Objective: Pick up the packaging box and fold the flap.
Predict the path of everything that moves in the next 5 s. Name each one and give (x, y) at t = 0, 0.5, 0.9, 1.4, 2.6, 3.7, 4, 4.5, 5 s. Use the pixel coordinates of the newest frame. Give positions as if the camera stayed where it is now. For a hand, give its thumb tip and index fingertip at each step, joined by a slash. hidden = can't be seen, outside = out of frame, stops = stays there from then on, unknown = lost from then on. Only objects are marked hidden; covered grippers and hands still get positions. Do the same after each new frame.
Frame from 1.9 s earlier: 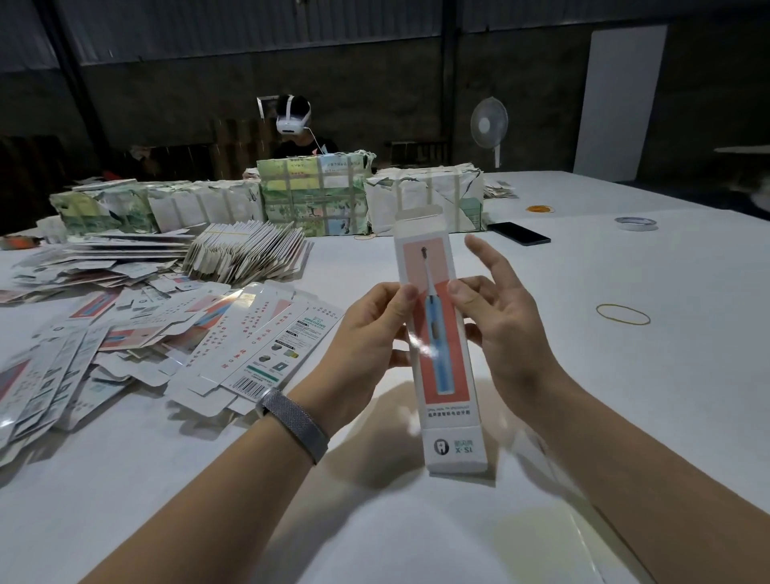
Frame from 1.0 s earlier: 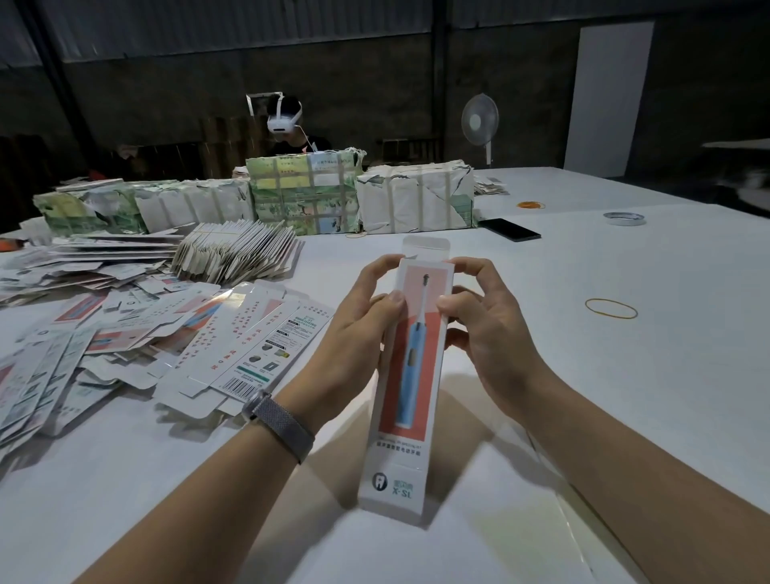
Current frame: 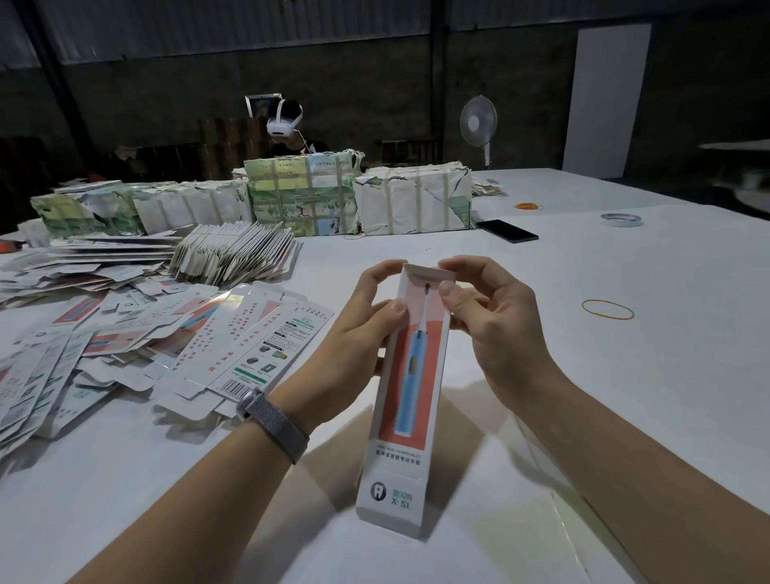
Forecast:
toothbrush packaging box: (409, 388) (414, 397) (404, 399) (407, 401) (391, 387) (376, 305) (608, 307) outside outside
left hand: (409, 298)/(410, 266) (416, 298)/(429, 270) (420, 305)/(436, 268) (424, 310)/(442, 268) (399, 293)/(417, 258) (353, 256)/(339, 225) (366, 262)/(357, 235) (404, 326)/(407, 305) (357, 326)/(354, 309)
right hand: (443, 279)/(439, 268) (440, 276)/(448, 285) (439, 281)/(438, 283) (444, 274)/(439, 284) (442, 285)/(443, 263) (368, 334)/(398, 245) (549, 324)/(568, 281) outside (450, 332)/(443, 314)

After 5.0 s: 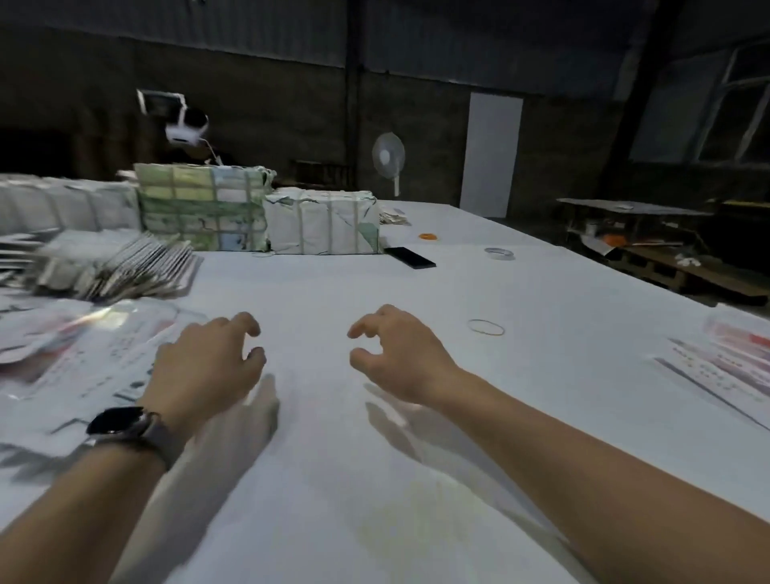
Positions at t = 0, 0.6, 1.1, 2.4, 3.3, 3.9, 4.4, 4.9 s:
toothbrush packaging box: (120, 385) (156, 363) (275, 317) (304, 347) (293, 366) (288, 376) (284, 377) (294, 382)
left hand: (259, 344)/(256, 327) (212, 345)/(203, 340) (257, 279)/(261, 241) (308, 309)/(327, 308) (298, 308)/(313, 301) (296, 295)/(306, 276) (311, 303)/(320, 282) (307, 310)/(313, 284)
right hand: (350, 348)/(345, 332) (323, 365)/(305, 367) (314, 315)/(301, 314) (338, 297)/(329, 275) (331, 310)/(337, 271) (338, 311)/(329, 289) (344, 310)/(347, 297) (343, 311)/(340, 280)

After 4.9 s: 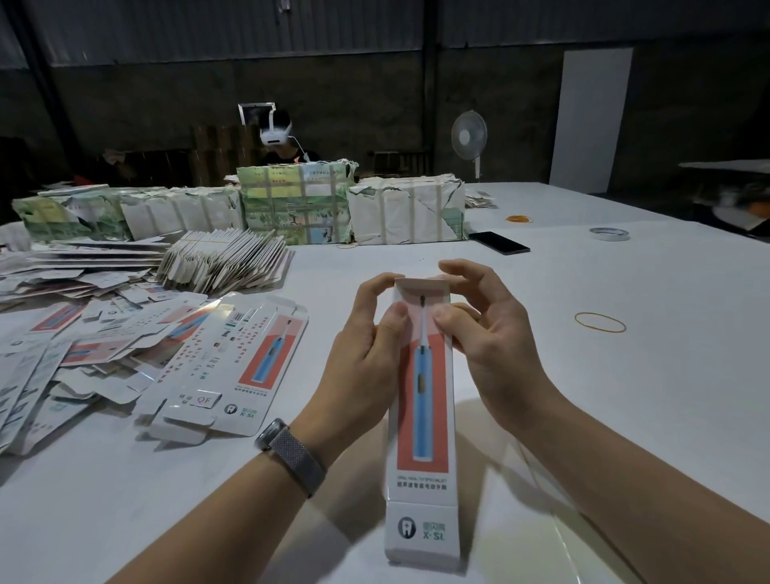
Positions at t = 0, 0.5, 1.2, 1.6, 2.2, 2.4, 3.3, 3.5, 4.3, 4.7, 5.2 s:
toothbrush packaging box: (422, 409) (442, 422) (452, 430) (445, 430) (424, 418) (411, 415) (448, 333) (605, 362) outside outside hidden
toothbrush packaging box: (247, 366) (247, 366) (247, 366) (247, 366) (247, 366) (247, 366) (247, 366) (247, 366) (247, 366) (247, 366) (251, 344)
left hand: (403, 303)/(408, 275) (424, 317)/(431, 292) (433, 319)/(438, 279) (440, 320)/(438, 266) (416, 304)/(420, 278) (412, 303)/(414, 278) (374, 291)/(353, 267) (379, 302)/(368, 280) (396, 330)/(398, 331) (379, 350)/(378, 340) (292, 356)/(288, 332)
right hand: (441, 304)/(438, 270) (436, 291)/(440, 299) (446, 290)/(434, 298) (455, 284)/(439, 293) (451, 295)/(449, 277) (444, 293)/(447, 288) (447, 311)/(438, 271) (583, 348)/(558, 305) (757, 359)/(741, 332) (410, 337)/(402, 318) (399, 370)/(380, 368)

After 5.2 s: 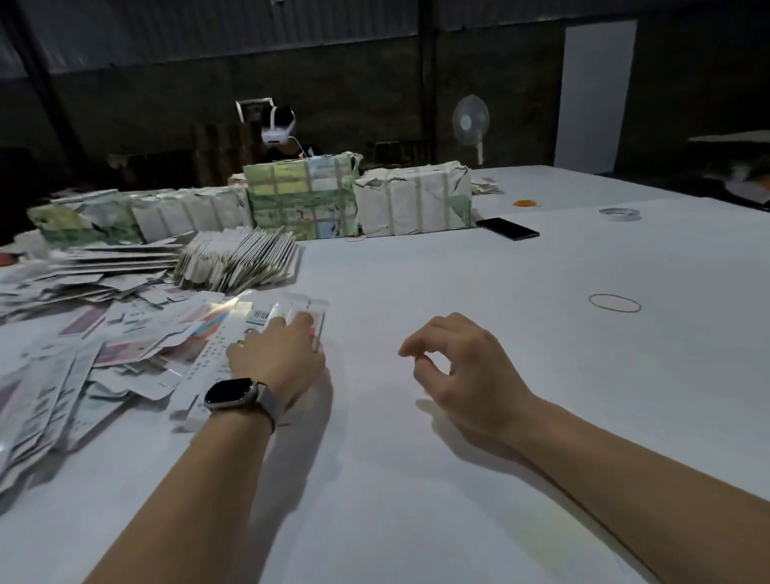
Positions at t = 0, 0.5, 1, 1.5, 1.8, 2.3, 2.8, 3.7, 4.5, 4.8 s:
toothbrush packaging box: (277, 337) (368, 304) (452, 327) (443, 335) (447, 331) (441, 338) (440, 352) (441, 365) (451, 390) (455, 393)
left hand: (312, 349)/(307, 325) (386, 323)/(369, 270) (478, 336)/(406, 255) (459, 330)/(417, 270) (458, 328)/(436, 276) (429, 290)/(432, 268) (390, 289)/(429, 300) (393, 276)/(396, 251) (419, 284)/(430, 261) (425, 287)/(437, 269)
right hand: (420, 356)/(401, 356) (424, 320)/(419, 293) (465, 279)/(441, 258) (454, 285)/(429, 261) (452, 287)/(452, 242) (452, 288)/(452, 250) (444, 301)/(453, 261) (431, 298)/(434, 270) (455, 288)/(445, 274) (457, 277)/(450, 276)

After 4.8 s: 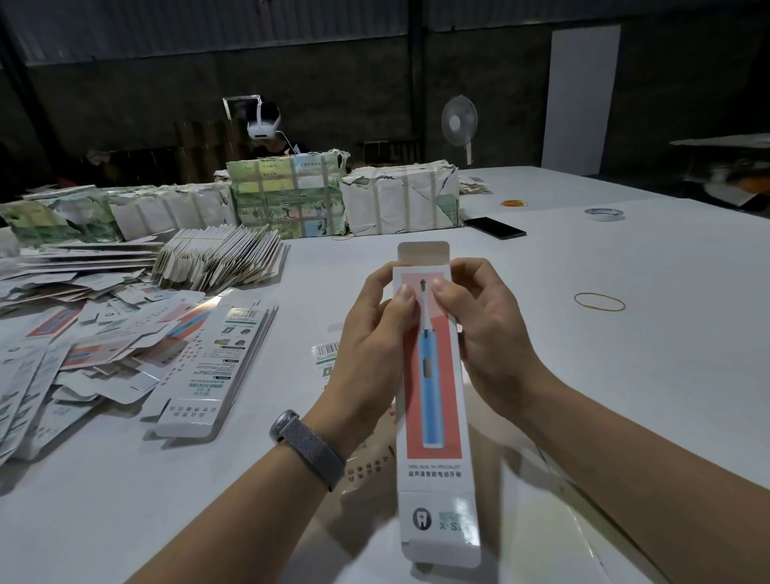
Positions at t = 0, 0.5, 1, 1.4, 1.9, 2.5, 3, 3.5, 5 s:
toothbrush packaging box: (433, 397) (432, 400) (427, 407) (436, 418) (435, 422) (435, 423) (417, 402) (418, 404) outside
left hand: (408, 285)/(420, 267) (407, 284)/(400, 258) (420, 287)/(423, 269) (429, 293)/(438, 279) (434, 297)/(438, 287) (438, 302)/(441, 272) (415, 284)/(411, 269) (408, 284)/(406, 269) unknown
right hand: (441, 275)/(434, 274) (441, 275)/(450, 251) (446, 264)/(420, 276) (439, 271)/(439, 288) (435, 279)/(437, 292) (451, 270)/(441, 284) (438, 277)/(441, 269) (440, 281)/(440, 279) outside

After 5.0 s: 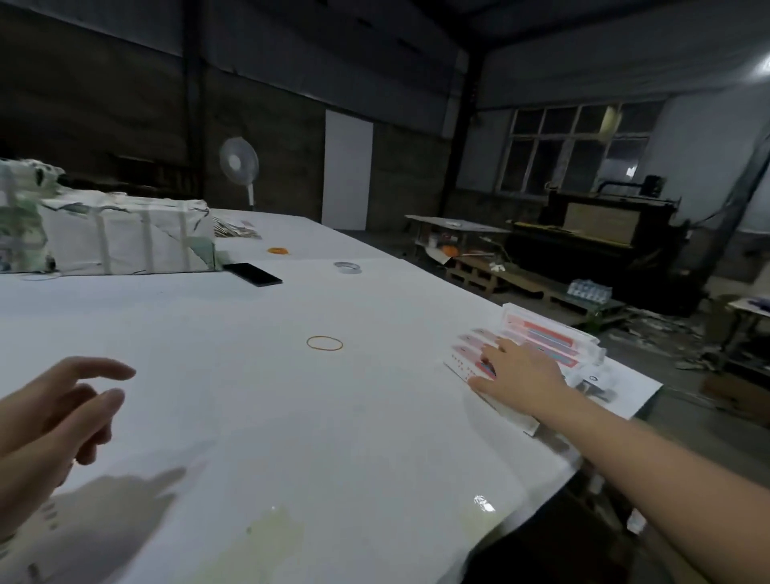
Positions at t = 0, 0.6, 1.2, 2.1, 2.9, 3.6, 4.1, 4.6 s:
toothbrush packaging box: (493, 383) (521, 369) hidden hidden hidden hidden hidden hidden
toothbrush packaging box: outside outside outside (81, 445) (63, 455) (79, 432) (80, 439) (79, 448)
right hand: (472, 375)/(484, 360) (405, 352)/(396, 337) (103, 425)/(91, 418) (113, 370)/(90, 338) (72, 375)/(65, 335) (108, 361)/(77, 335) (108, 364)/(72, 346) (101, 370)/(75, 336)

